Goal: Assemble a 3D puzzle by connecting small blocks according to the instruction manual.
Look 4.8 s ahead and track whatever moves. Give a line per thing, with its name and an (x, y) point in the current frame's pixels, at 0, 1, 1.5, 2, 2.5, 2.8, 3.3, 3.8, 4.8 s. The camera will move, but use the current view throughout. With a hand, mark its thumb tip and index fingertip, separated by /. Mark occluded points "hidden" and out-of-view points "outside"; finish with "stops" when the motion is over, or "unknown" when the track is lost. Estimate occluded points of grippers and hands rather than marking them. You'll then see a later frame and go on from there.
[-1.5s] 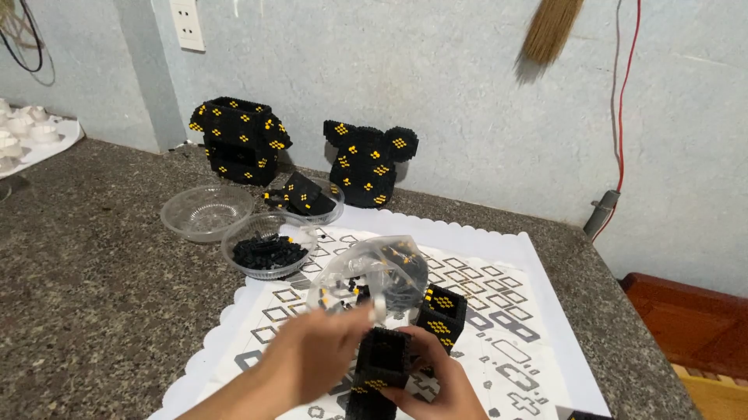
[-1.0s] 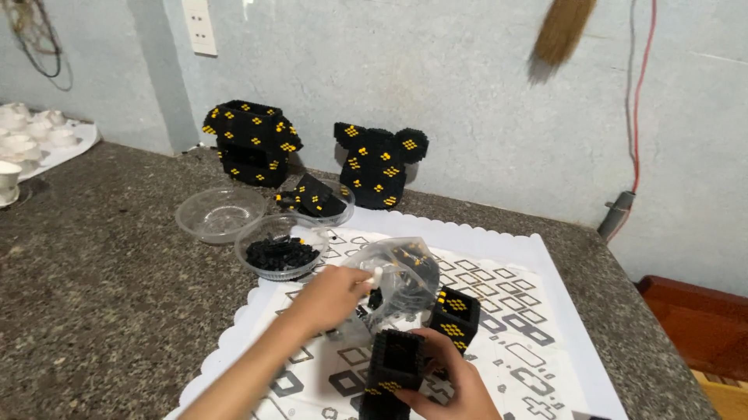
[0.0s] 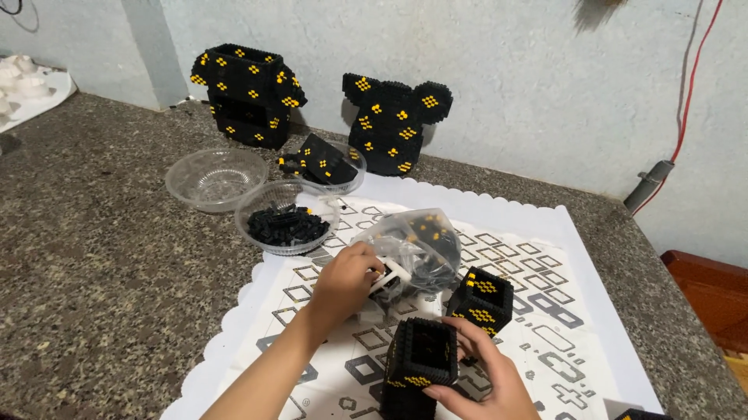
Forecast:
small white plastic hammer: (386, 278) (357, 298) stops
tall hollow black and yellow block leg: (420, 369) (417, 367) (417, 366) (416, 367) (414, 369) (421, 363) (418, 363) (418, 365) (417, 353)
clear plastic bag of blocks: (407, 257) (392, 261) (392, 265) (380, 269) stops
tiny yellow block: hidden (302, 188) hidden hidden hidden hidden hidden (395, 280) (406, 304)
left hand: (366, 274)/(379, 274) (303, 194)/(301, 181) (339, 265)/(327, 288) (333, 219)/(342, 223) (325, 209)/(333, 216) (328, 211)/(334, 218) (332, 215)/(338, 220) (393, 288)/(400, 278) (404, 308)/(408, 301)
right hand: (427, 385)/(443, 319) (425, 385)/(440, 320) (424, 377)/(439, 317) (427, 390)/(441, 321) (423, 390)/(438, 325) (445, 370)/(454, 317) (431, 375)/(449, 314) (431, 380)/(451, 316) (422, 374)/(441, 314)

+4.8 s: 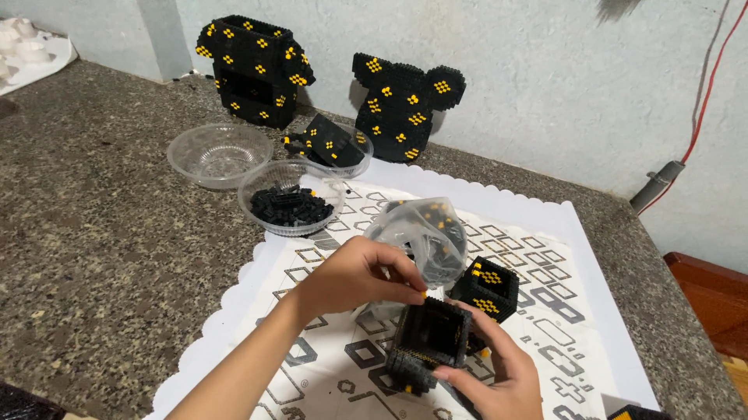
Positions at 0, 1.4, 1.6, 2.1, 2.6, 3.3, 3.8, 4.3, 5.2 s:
small white plastic hammer: (362, 314) hidden hidden hidden hidden (418, 259) (447, 265) (463, 284) (449, 301)
tall hollow black and yellow block leg: (429, 344) (431, 343) (432, 343) (431, 344) (431, 341) (444, 365) (446, 366) (450, 366) (435, 368)
tiny yellow block: (422, 294) (429, 296) (430, 295) (429, 293) (427, 290) (439, 310) (437, 312) (438, 321) (427, 316)
left hand: (420, 298)/(424, 291) (423, 300)/(425, 297) (424, 300)/(427, 296) (425, 301)/(427, 300) (419, 288)/(433, 284) (405, 264)/(418, 264) (414, 299)/(440, 268) (433, 311)/(455, 271) (449, 315)/(460, 307)
right hand: (434, 364)/(455, 306) (434, 370)/(461, 302) (434, 369)/(462, 302) (432, 371)/(458, 304) (436, 362)/(463, 298) (439, 368)/(461, 290) (441, 372)/(464, 289) (442, 381)/(461, 299) (429, 385)/(443, 308)

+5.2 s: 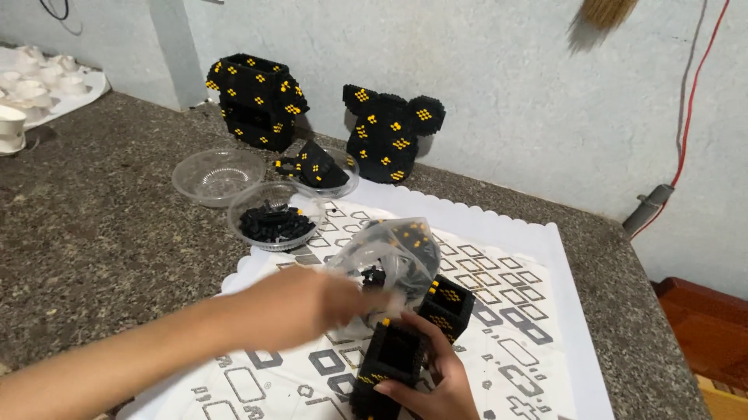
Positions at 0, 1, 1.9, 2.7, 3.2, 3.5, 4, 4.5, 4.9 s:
small white plastic hammer: (376, 303) (361, 286) (370, 292) (372, 273) (351, 257) (364, 252) (374, 260) (344, 261) (344, 261)
tall hollow black and yellow block leg: (388, 369) (389, 366) (389, 365) (392, 367) (394, 366) (398, 363) stops
clear plastic bag of blocks: (383, 268) (383, 268) (383, 268) (383, 268) (383, 268) (390, 268) (393, 259) (379, 263) (373, 253)
left hand: (376, 315)/(398, 312) (372, 309)/(366, 324) (378, 307)/(386, 306) (383, 300)/(404, 303) (339, 263)/(363, 257) (345, 268)/(381, 251) (379, 292)/(387, 288) (360, 263)/(365, 272) (340, 238)/(355, 232)

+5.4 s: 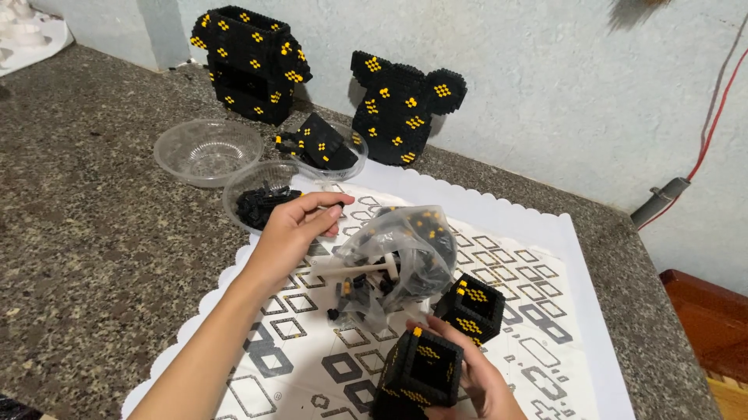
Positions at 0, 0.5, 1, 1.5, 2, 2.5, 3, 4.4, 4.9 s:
tall hollow black and yellow block leg: (417, 376) (423, 362) (440, 368) (449, 373) (448, 378) (449, 382) (449, 382) (453, 393) (450, 388)
tiny yellow block: (417, 331) (449, 322) (464, 336) (473, 344) (471, 346) (469, 349) (468, 348) hidden hidden
tiny black block: (341, 204) (435, 309) (455, 334) hidden hidden hidden hidden hidden hidden
left hand: (339, 209)/(350, 200) (425, 316)/(444, 299) (443, 334)/(464, 323) (456, 342)/(463, 344) (452, 345)/(461, 343) (448, 342)/(462, 344) (452, 342)/(460, 347) outside/(451, 347) (415, 358)/(439, 339)
right hand: (415, 395)/(426, 313) (408, 402)/(451, 326) (413, 402)/(480, 309) (431, 377)/(466, 321) (431, 377)/(459, 316) (469, 362)/(447, 327) (463, 373)/(449, 331) (432, 398)/(452, 332) outside/(447, 320)

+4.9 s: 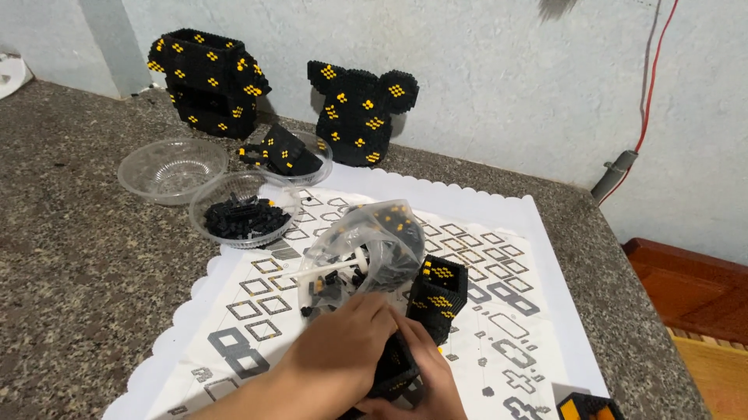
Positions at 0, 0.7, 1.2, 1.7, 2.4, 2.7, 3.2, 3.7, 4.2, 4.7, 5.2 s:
small white plastic hammer: (333, 267) (333, 267) (333, 267) (339, 265) (322, 249) (342, 278) (337, 245) (342, 259) (343, 276) (338, 288) (340, 316)
tall hollow black and yellow block leg: (393, 369) (395, 372) (373, 367) (373, 360) stops
tiny yellow block: hidden hidden (389, 317) (363, 312) stops
left hand: (366, 347)/(387, 327) (366, 347)/(387, 331) (359, 304)/(359, 325) (327, 270)/(326, 263) (266, 297)/(299, 245) (304, 318)/(349, 278) (295, 290)/(333, 241) (306, 264)/(313, 289) (314, 287)/(326, 310) (314, 298)/(339, 310) (325, 320)/(331, 326)
right hand: (361, 402)/(390, 308) (367, 399)/(395, 307) (376, 392)/(392, 298) (392, 372)/(387, 309) (380, 361)/(389, 302) (380, 359)/(387, 301) (379, 355)/(386, 299) (380, 357)/(386, 301) (380, 360)/(385, 302) (380, 354)/(386, 299) (381, 353)/(388, 295)

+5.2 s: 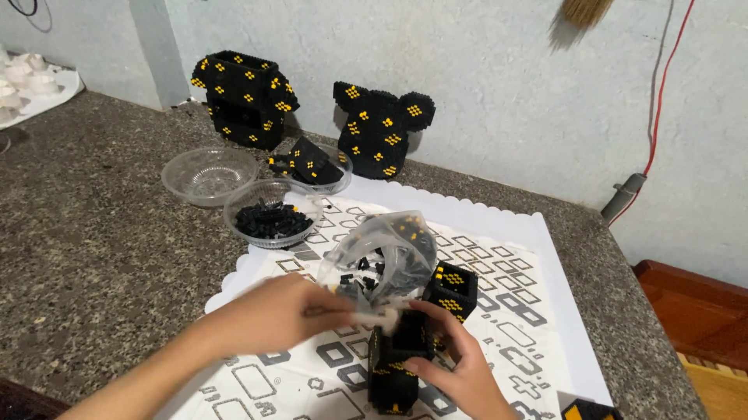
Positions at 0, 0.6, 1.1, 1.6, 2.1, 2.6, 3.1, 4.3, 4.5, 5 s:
small white plastic hammer: (369, 318) (369, 289) (370, 316) (375, 286) (345, 257) (342, 245) (355, 247) (341, 270) (334, 281) (342, 256)
left hand: (356, 321)/(360, 328) (350, 301)/(368, 315) (350, 317)/(350, 334) (353, 293)/(372, 304) (329, 262)/(340, 278) (323, 251)/(341, 246) (339, 255)/(357, 247) (321, 219)/(306, 260) (323, 222)/(302, 257) (318, 217)/(309, 252)

